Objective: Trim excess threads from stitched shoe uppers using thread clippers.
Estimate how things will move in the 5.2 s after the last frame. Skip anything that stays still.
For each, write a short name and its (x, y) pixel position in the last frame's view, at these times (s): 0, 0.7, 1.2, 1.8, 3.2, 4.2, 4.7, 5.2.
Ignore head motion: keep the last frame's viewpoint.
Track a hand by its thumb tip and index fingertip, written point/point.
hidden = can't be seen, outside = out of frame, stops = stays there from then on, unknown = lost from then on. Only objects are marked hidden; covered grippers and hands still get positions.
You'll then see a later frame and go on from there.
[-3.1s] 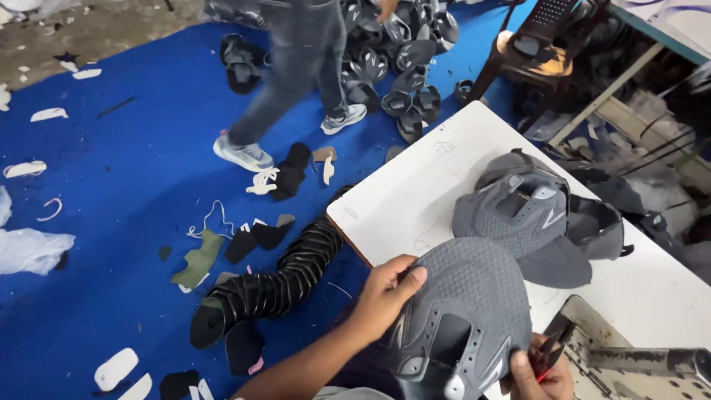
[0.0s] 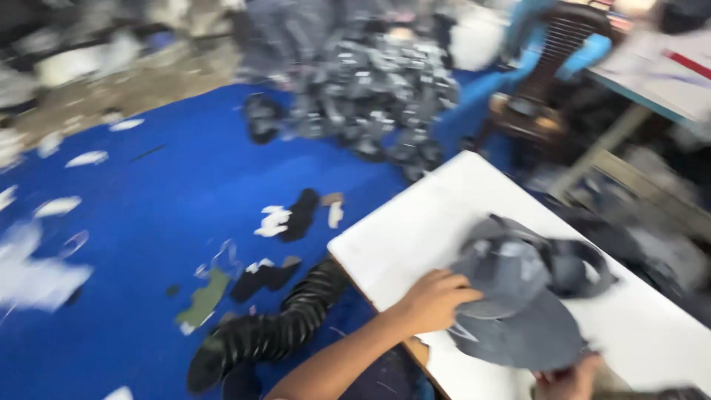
red-handled thread clippers: hidden (530, 395) outside outside outside (491, 388) (498, 391) (495, 373)
grey shoe upper: (500, 274) (445, 167) (499, 210) (506, 367) (507, 364) (512, 360) stops
grey shoe upper: hidden (480, 326) (454, 248) stops
left hand: (452, 311)/(481, 300) (404, 200)/(406, 201) (435, 271)/(438, 242) (429, 363)/(456, 365) (483, 344)/(486, 342) (479, 370)/(478, 370) (460, 334)/(461, 336) (469, 345)/(475, 339)

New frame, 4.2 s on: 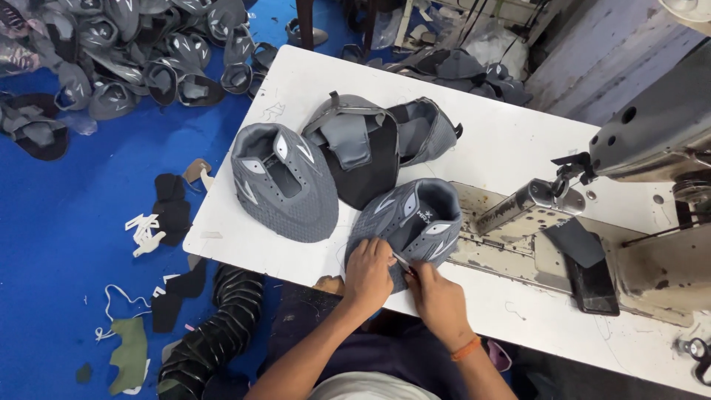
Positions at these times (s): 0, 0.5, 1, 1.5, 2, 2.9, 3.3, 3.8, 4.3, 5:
red-handled thread clippers: (404, 264) (411, 262) (402, 251) (396, 248) (429, 242) (422, 258) (427, 254) (391, 265) (389, 262) (385, 253)
grey shoe upper: (405, 233) (409, 233) (410, 230) (409, 229) (409, 228) (393, 234) (392, 239) (391, 238) (392, 236) (384, 234)
left hand: (389, 259)/(387, 260) (362, 240)/(363, 240) (373, 243)/(374, 235) (367, 247)/(371, 243) (380, 248)/(353, 224) (376, 264)/(380, 253) (390, 270)/(396, 260) (371, 241)/(370, 243) (367, 242)/(365, 245) (356, 231)/(354, 230)
right hand: (408, 279)/(415, 265) (409, 277)/(421, 265) (405, 265)/(416, 252) (399, 260)/(409, 253) (425, 252)/(433, 236) (418, 265)/(432, 248) (421, 261)/(433, 252) (394, 277)/(408, 272) (396, 273)/(407, 270) (382, 263)/(396, 252)

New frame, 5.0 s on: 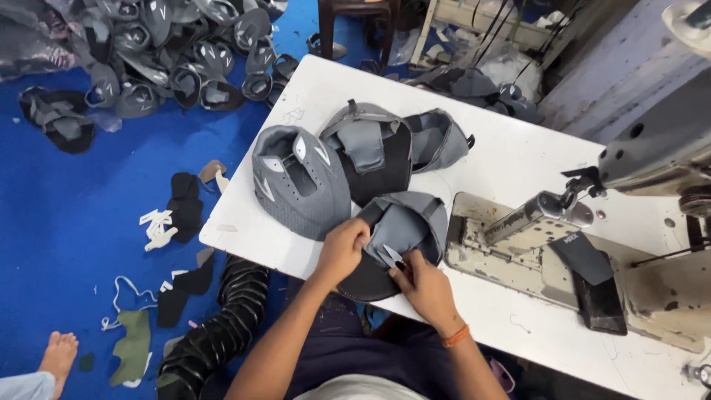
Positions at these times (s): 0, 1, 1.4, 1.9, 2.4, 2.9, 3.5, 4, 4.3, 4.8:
red-handled thread clippers: (394, 260) (423, 251) (415, 255) (387, 274) (384, 271) (409, 249) (403, 251) (403, 262) (458, 268) (460, 269)
grey shoe upper: (394, 241) (397, 244) (390, 245) (392, 247) (392, 246) (388, 243) (394, 238) (390, 238) (412, 249) (398, 260)
left hand: (367, 237)/(364, 237) (385, 277)/(390, 263) (374, 265)/(376, 267) (367, 252)/(367, 258) (375, 262)/(371, 265) (297, 233)/(288, 226) (367, 222)/(361, 228) (312, 212)/(307, 201) (403, 246)/(395, 224) (365, 295)/(375, 299)
right hand: (391, 270)/(405, 260) (425, 258)/(420, 257) (416, 260)/(417, 260) (389, 284)/(401, 272) (383, 279)/(400, 269) (412, 258)/(405, 262) (405, 256)/(405, 257) (398, 268)/(410, 260) (436, 256)/(454, 262) (437, 263)/(452, 260)

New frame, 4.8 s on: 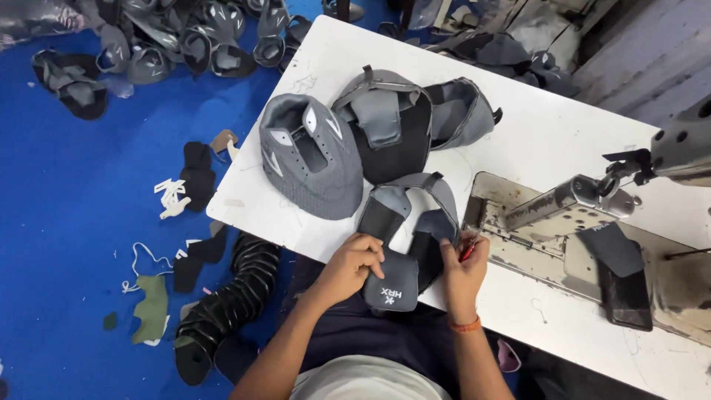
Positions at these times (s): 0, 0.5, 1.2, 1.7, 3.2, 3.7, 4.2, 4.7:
red-handled thread clippers: (469, 249) (459, 246) (489, 254) (469, 248) (408, 251) (418, 261) (429, 262) (440, 254)
grey shoe upper: (404, 237) (398, 236) (381, 245) (381, 216) (383, 217) (387, 221) (380, 224) (381, 230)
left hand: (367, 270)/(378, 275) (382, 245)/(371, 213) (435, 272)/(413, 210) (391, 264)/(416, 247) (394, 247)/(395, 250) (293, 212)/(292, 201) (393, 270)/(393, 269) (375, 267)/(379, 267)
right hand: (444, 241)/(460, 240) (437, 239)/(446, 237) (472, 246)/(468, 253) (441, 241)/(453, 233) (406, 264)/(416, 257) (409, 272)/(424, 262) (410, 260)/(431, 257) (425, 253)/(442, 252)

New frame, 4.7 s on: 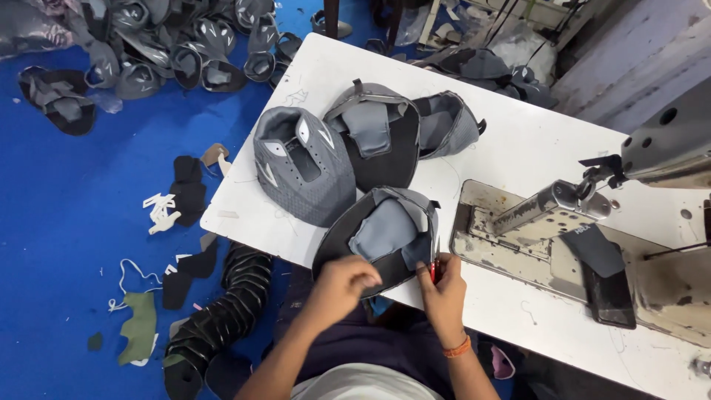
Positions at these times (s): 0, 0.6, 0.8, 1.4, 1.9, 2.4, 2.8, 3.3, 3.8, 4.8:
red-handled thread clippers: (435, 264) (439, 261) (440, 278) (416, 278) (467, 244) (470, 254) (457, 251) (389, 246) (374, 230) (335, 233)
grey shoe upper: (378, 241) (381, 240) (377, 245) (386, 233) (407, 231) outside hidden hidden hidden hidden
grey shoe upper: (303, 166) (303, 166) (303, 166) (303, 166) (303, 166) (303, 166) (309, 197) (342, 233) (344, 220) (343, 224)
left hand: (372, 278)/(377, 277) (402, 292)/(397, 292) (386, 276)/(387, 277) (387, 273)/(392, 271) (380, 273)/(350, 230) (247, 59)/(242, 34) (328, 218)/(315, 201) (350, 231)/(349, 232) (324, 227)/(321, 230) (310, 223)/(313, 233)
right hand: (421, 264)/(437, 263) (424, 259)/(443, 252) (431, 280)/(440, 269) (415, 289)/(423, 280) (454, 239)/(462, 237) (456, 243)/(456, 244) (442, 242)/(443, 239) (372, 250)/(390, 237) (371, 242)/(382, 232) (340, 244)/(348, 233)

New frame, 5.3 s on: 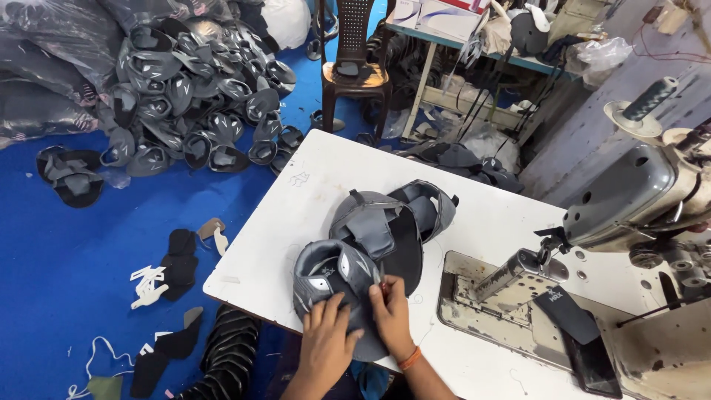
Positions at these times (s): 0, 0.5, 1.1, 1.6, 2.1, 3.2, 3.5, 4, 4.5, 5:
red-handled thread clippers: (383, 284) (378, 285) (370, 293) (364, 319) (357, 324) (361, 314) (360, 317) (362, 318) (362, 318) (389, 310)
left hand: (352, 325)/(344, 305) (336, 300)/(334, 297) (337, 318)/(336, 313) (338, 318)/(334, 312) (337, 325)/(337, 323) unknown
right hand: (373, 287)/(378, 283) (371, 286)/(375, 283) (365, 304)/(375, 295) (363, 333)/(374, 316) (359, 336)/(372, 324) (357, 326)/(368, 311) (356, 329)/(367, 314) (359, 331)/(371, 319) (358, 332)/(370, 316) (383, 317)/(397, 311)

